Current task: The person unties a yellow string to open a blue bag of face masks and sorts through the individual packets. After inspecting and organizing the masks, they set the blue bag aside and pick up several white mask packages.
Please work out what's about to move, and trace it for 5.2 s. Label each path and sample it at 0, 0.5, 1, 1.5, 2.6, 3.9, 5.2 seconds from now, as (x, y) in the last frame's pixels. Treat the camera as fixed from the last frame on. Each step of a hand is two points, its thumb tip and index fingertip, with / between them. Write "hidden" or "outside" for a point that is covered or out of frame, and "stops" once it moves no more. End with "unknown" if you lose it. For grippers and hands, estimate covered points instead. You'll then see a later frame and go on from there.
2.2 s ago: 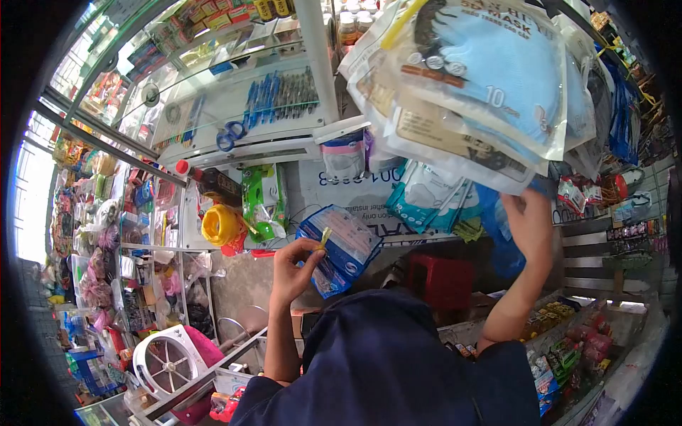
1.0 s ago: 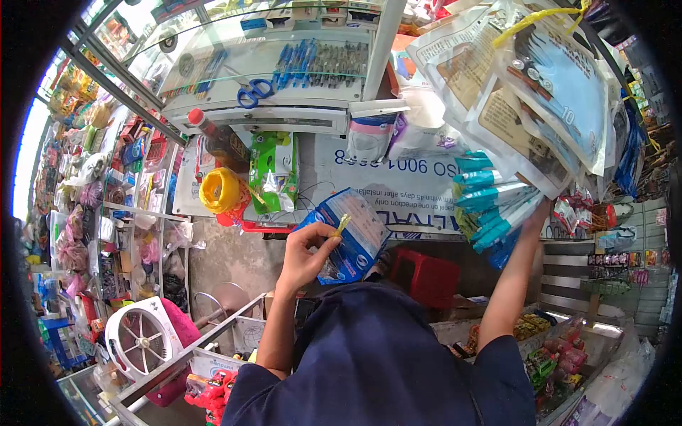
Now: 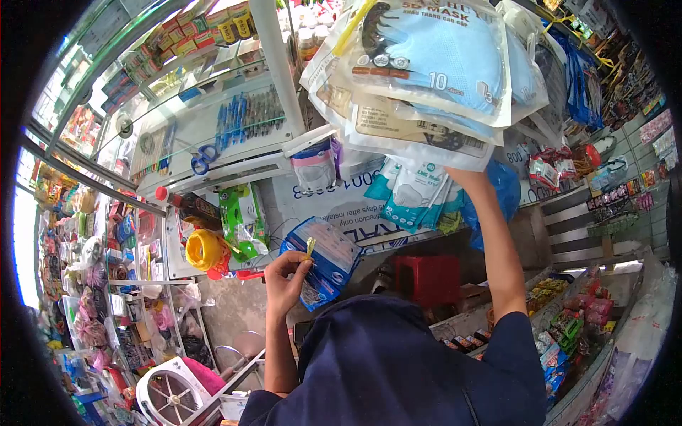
bundle of teal and white mask packets: (418, 194) (409, 198) (410, 220) (403, 187) stops
blue plastic bag: (497, 197) (497, 197) (497, 197) (497, 197) (487, 181) (514, 173) (507, 178)
blue packet with cream mask: hidden hidden hidden hidden hidden (564, 135) (557, 170)
left hand: (308, 262)/(307, 260) (307, 263)/(306, 261) (306, 264)/(305, 261) (309, 263)/(308, 261) (313, 251)/(314, 249) (320, 247)/(320, 245) (322, 247)/(322, 245)
right hand: (437, 151)/(449, 125) (442, 169)/(442, 164) (462, 181)/(463, 179) (434, 144)/(450, 126) (481, 213)/(485, 199) (550, 143)/(550, 139) (579, 159)/(578, 156)

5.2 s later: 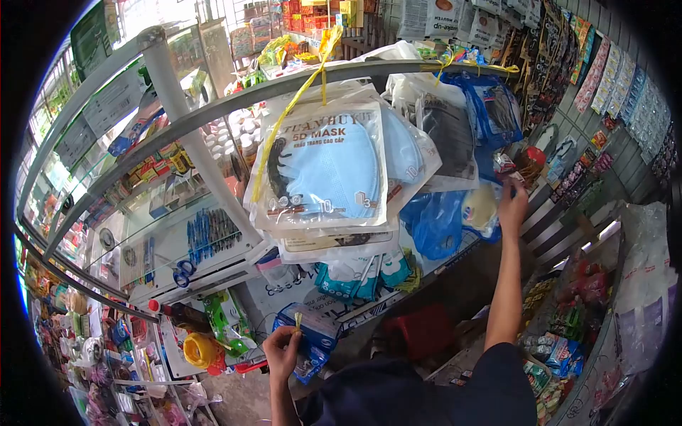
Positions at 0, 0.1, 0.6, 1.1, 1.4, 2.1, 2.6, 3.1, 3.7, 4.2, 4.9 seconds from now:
bundle of blue mask packets on yellow string: (309, 337) (310, 338) (309, 336) (292, 352) (305, 345) (287, 315) (284, 317) (302, 333) (298, 328) (292, 349) (298, 332)
blue packet with cream mask: (483, 206) (492, 193) (494, 197) (326, 333) (266, 296) (250, 350) stops
left hand: (298, 334)/(297, 332) (299, 333)/(298, 331) (298, 334)/(296, 331) (295, 333)/(293, 330) (292, 329)/(291, 329) (299, 319)/(301, 318) (297, 306)/(297, 303) (283, 311)/(267, 302) (281, 313)/(277, 310) (274, 317)/(271, 317) (277, 406)/(282, 398)
right hand: (508, 180)/(507, 177) (514, 175)/(513, 172) (529, 175)/(525, 170) (327, 282)/(321, 285) (279, 275)/(277, 270) (304, 323)/(303, 312) (299, 307)/(299, 301) (294, 312)/(294, 308) (287, 304)/(287, 299) (282, 322)/(283, 318) (293, 304)/(301, 305)

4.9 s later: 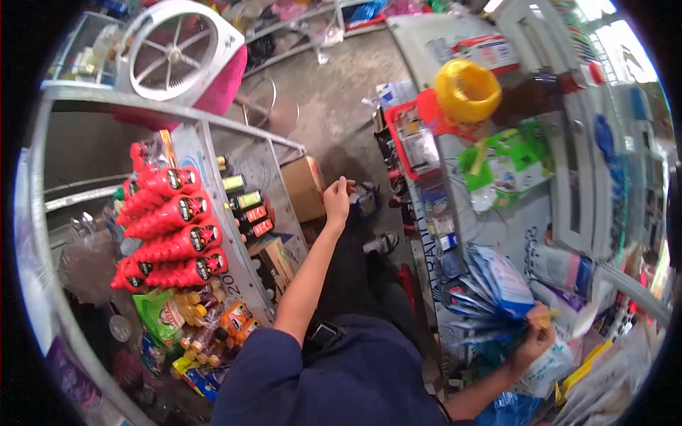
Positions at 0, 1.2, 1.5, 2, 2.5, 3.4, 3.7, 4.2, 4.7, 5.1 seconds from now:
bundle of blue mask packets on yellow string: (488, 293) hidden hidden (500, 289) (517, 326) (545, 356) (542, 377) (508, 379) (500, 368) (510, 342)
blue packet with cream mask: (363, 199) (373, 197) (363, 176) (342, 161) (459, 161) (522, 397) (524, 383) (551, 345) (558, 341) (563, 314)
left hand: (342, 176)/(353, 184) (368, 201)/(363, 202) (361, 187)/(360, 190) (327, 165)/(323, 162) (360, 123)/(391, 102) (508, 408)/(553, 380) (508, 398)/(557, 356) (530, 356)/(565, 331) (562, 336)/(573, 339) (563, 304)/(569, 301)
right hand: (534, 321)/(526, 323) (524, 231)/(522, 236) (539, 251)/(536, 257) (540, 313)/(535, 317) (532, 341)/(532, 341) (515, 384)/(528, 378) (520, 385)/(529, 379) (533, 364)/(536, 368) (536, 348)/(540, 345) (543, 323)/(547, 317)

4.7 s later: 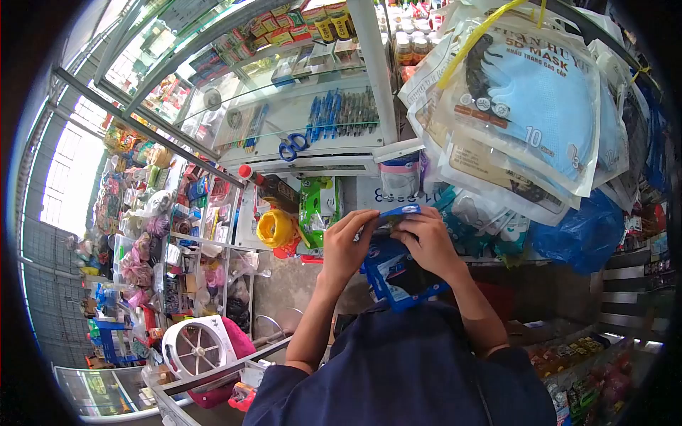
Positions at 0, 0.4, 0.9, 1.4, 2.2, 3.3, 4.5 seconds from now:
bundle of blue mask packets on yellow string: (401, 272) (405, 251) (414, 253) (411, 259) stops
blue packet with cream mask: (392, 216) (383, 205) (392, 206) (390, 205) (393, 210) (388, 208) (394, 208)
left hand: (373, 221)/(376, 211) (370, 209)/(371, 202) (381, 211)/(384, 202) (379, 210)/(382, 198) (391, 218)/(394, 211) (388, 215)/(386, 214) (390, 226)/(389, 212)
right hand: (398, 235)/(400, 230) (398, 218)/(396, 213) (396, 213)/(400, 215) (393, 215)/(395, 216) (398, 221)/(400, 222) stops

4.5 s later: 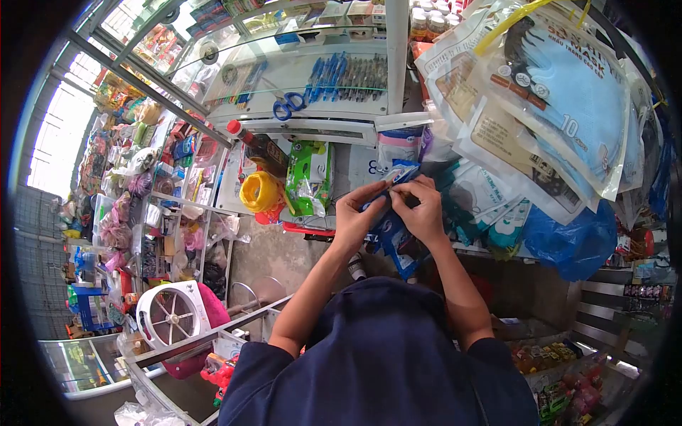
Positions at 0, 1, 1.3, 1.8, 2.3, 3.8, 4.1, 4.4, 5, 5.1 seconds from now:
bundle of blue mask packets on yellow string: (403, 236) (392, 238) (392, 240) (395, 239) (399, 239) (392, 231) (383, 233) (372, 240) (397, 230) (392, 228)
blue packet with cream mask: (392, 181) (392, 181) (395, 185) (398, 186) (399, 176) (387, 170) (380, 173) (387, 178) (380, 174) (359, 227)
left hand: (385, 200)/(385, 185) (377, 188)/(383, 183) (385, 194)/(390, 184) (390, 195)/(390, 192) (385, 188)/(386, 183) (370, 184)/(371, 175) (360, 185)/(364, 177) (362, 183)/(363, 174) (371, 187)/(367, 181) (379, 196)/(376, 189)

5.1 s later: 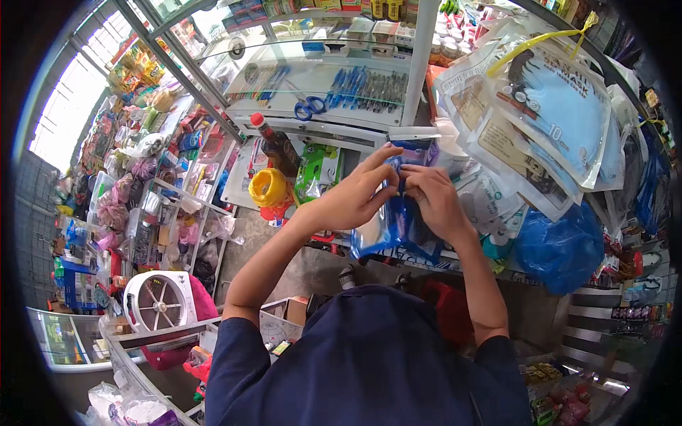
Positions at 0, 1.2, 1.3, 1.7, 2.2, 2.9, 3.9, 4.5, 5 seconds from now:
bundle of blue mask packets on yellow string: (403, 222) (405, 228) (402, 236) (397, 244) (400, 240) (400, 229) (396, 215) (395, 213) (386, 200)
blue packet with cream mask: (373, 218) (394, 175) (395, 178) (394, 180) (384, 184) (372, 182) (369, 175) (370, 175) (361, 179)
left hand: (394, 190)/(391, 185) (386, 193)/(391, 181) (388, 196)/(393, 184) (385, 196)/(390, 186) (393, 209)/(393, 202) (375, 191)/(372, 194) (387, 197)/(388, 196) (388, 190)/(390, 189) (390, 185)/(393, 187)
right hand: (410, 189)/(411, 184) (407, 212)/(408, 209) (405, 212)/(407, 208) (392, 219)/(393, 213) (395, 215)/(397, 209) (398, 207)/(399, 206) (396, 188)/(396, 185) (394, 184)/(393, 178) (397, 192)/(402, 189)

